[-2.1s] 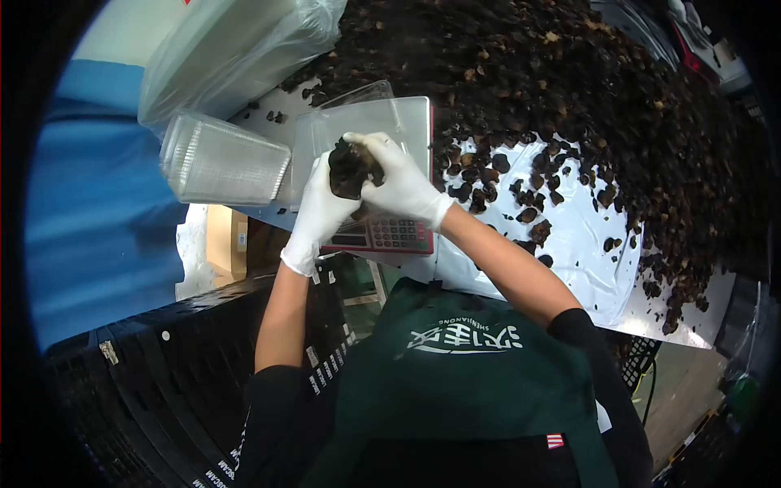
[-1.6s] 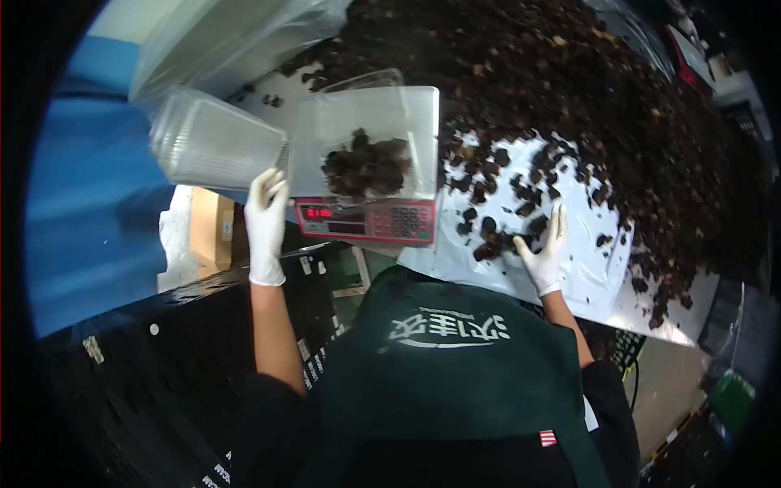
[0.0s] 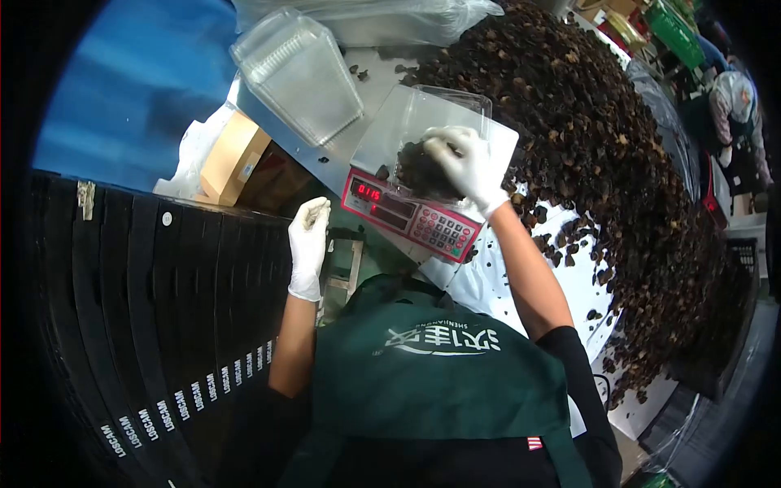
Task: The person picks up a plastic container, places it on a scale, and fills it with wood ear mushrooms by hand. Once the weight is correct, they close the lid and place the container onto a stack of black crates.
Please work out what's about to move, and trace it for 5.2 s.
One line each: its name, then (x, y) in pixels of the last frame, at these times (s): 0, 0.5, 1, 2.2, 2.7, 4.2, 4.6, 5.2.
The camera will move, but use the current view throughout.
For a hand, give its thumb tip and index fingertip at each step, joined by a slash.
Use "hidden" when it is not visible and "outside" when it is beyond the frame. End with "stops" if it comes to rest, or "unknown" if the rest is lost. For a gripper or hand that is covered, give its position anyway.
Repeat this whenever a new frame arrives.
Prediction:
clear plastic clamshell container: (437, 149) (437, 149) (437, 149) (442, 176) (436, 167) (441, 181) (287, 148) hidden
handful of wood ear mushrooms: (421, 171) (421, 171) (421, 171) (439, 165) (438, 167) (436, 183) (241, 206) hidden
left hand: (327, 210)/(326, 200) (324, 222)/(324, 214) (336, 218)/(338, 211) (380, 177)/(396, 188) (394, 197)/(392, 192) (415, 160)/(411, 154) (171, 198)/(145, 142) unknown
right hand: (436, 145)/(437, 140) (523, 196)/(522, 191) (492, 243)/(497, 239) (484, 201)/(488, 195) (479, 201)/(475, 201) (483, 213)/(477, 206) (463, 161)/(443, 151) (389, 209)/(374, 203)

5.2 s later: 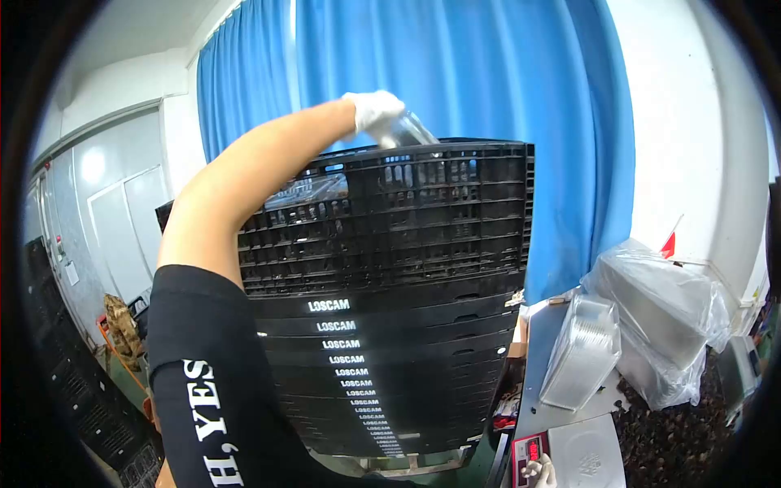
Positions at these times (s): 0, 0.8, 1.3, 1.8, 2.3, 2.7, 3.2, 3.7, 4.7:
clear plastic clamshell container: hidden hidden hidden (588, 363) (622, 421) (594, 479) stops
left hand: (393, 136)/(394, 122) (414, 145)/(408, 138) (632, 303)/(627, 293) (584, 341)/(580, 340) (591, 454)/(592, 449) (545, 480)/(566, 467) outside outside outside
right hand: (548, 463)/(543, 455) (557, 475)/(553, 467) outside/(556, 482) outside outside outside unknown

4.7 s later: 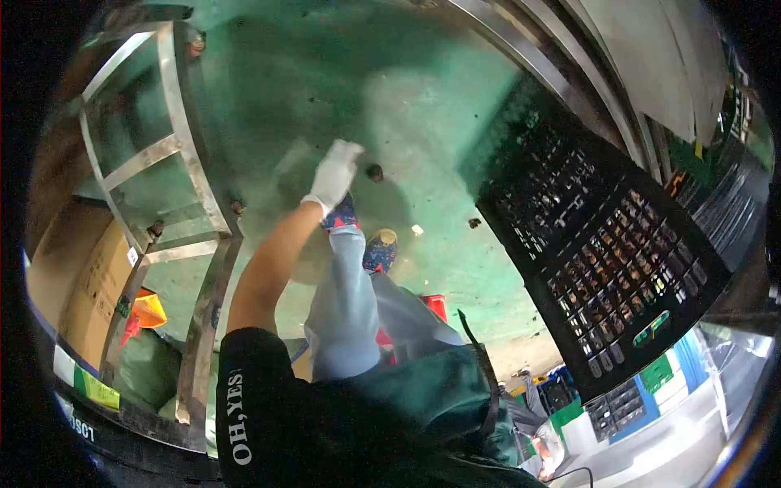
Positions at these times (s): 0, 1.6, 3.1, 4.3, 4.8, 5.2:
left hand: (351, 163)/(359, 150) (462, 266)/(463, 260) unknown

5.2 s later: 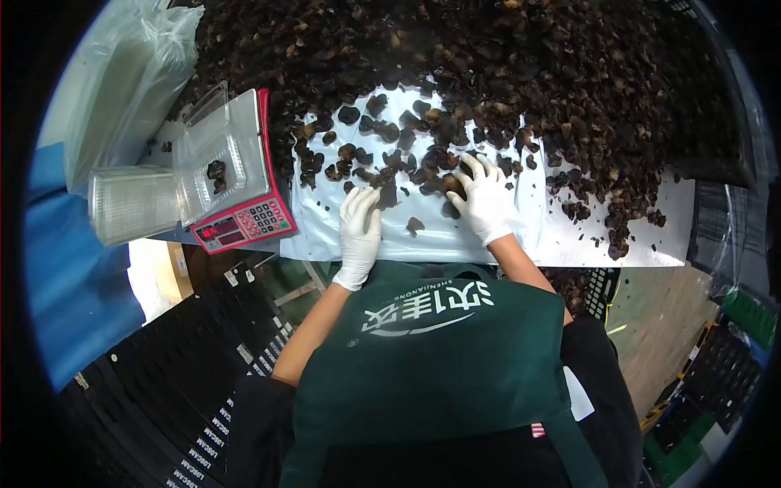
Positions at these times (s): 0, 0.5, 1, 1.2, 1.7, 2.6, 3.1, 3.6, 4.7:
handful of wood ear mushrooms: hidden hidden hidden hidden (398, 166) (398, 166) (401, 148) (396, 140) (213, 181)
left hand: (376, 213)/(377, 195) (363, 215)/(361, 196) (314, 190)/(301, 172) (339, 150)/(325, 127) (339, 159)/(330, 136) (351, 212)/(333, 179) (369, 174)/(380, 108) (385, 159)/(375, 122) (149, 228)/(150, 217)
right hand: (455, 192)/(460, 175) (431, 127)/(431, 109) (542, 227)/(543, 213) (546, 236)/(558, 198) (487, 117)/(493, 97) (415, 234)/(442, 169) (409, 179)/(421, 114) (398, 158)/(388, 120) (376, 179)/(376, 171)

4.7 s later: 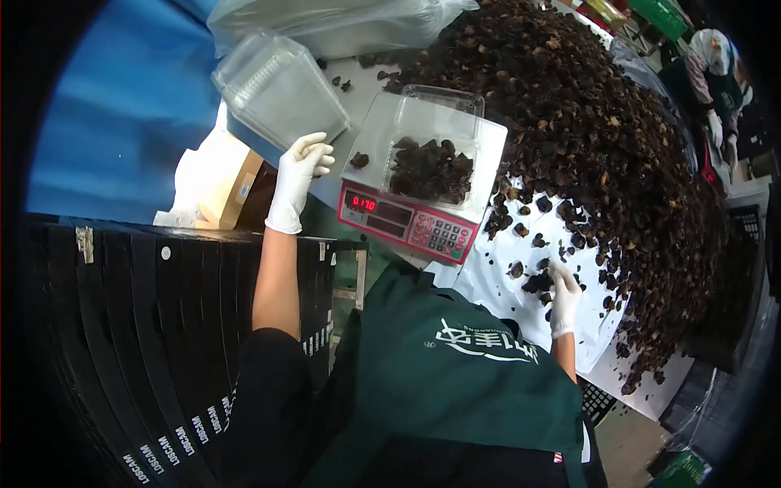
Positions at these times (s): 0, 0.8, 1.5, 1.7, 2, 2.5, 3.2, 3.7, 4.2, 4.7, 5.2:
clear plastic clamshell container: (433, 154) (433, 154) (434, 152) (430, 167) (431, 167) (426, 152) (432, 151) (431, 151) (427, 152) (416, 168) (303, 96)
handful of wood ear mushrooms: (431, 171) (431, 171) (433, 169) (431, 171) (432, 170) (428, 167) (439, 165) (431, 168) (431, 168) (426, 168) (368, 88)
left hand: (323, 148)/(327, 137) (374, 154)/(372, 140) (379, 189)/(387, 183) (364, 182)/(386, 187) (375, 173)/(374, 169) (390, 139)/(391, 142) (443, 159)/(440, 156) (391, 171)/(391, 161) (324, 190)/(331, 186) (382, 197)/(387, 201) (293, 184)/(254, 157)
right hand: (555, 270)/(552, 263) (542, 295)/(538, 289) (480, 105)/(490, 98) (485, 135)/(489, 122) (495, 161)/(499, 148) (460, 180)/(461, 164) (481, 210)/(476, 188) (554, 273)/(551, 252) (470, 110)/(481, 98) (477, 190)/(480, 191) (433, 144)/(429, 140)

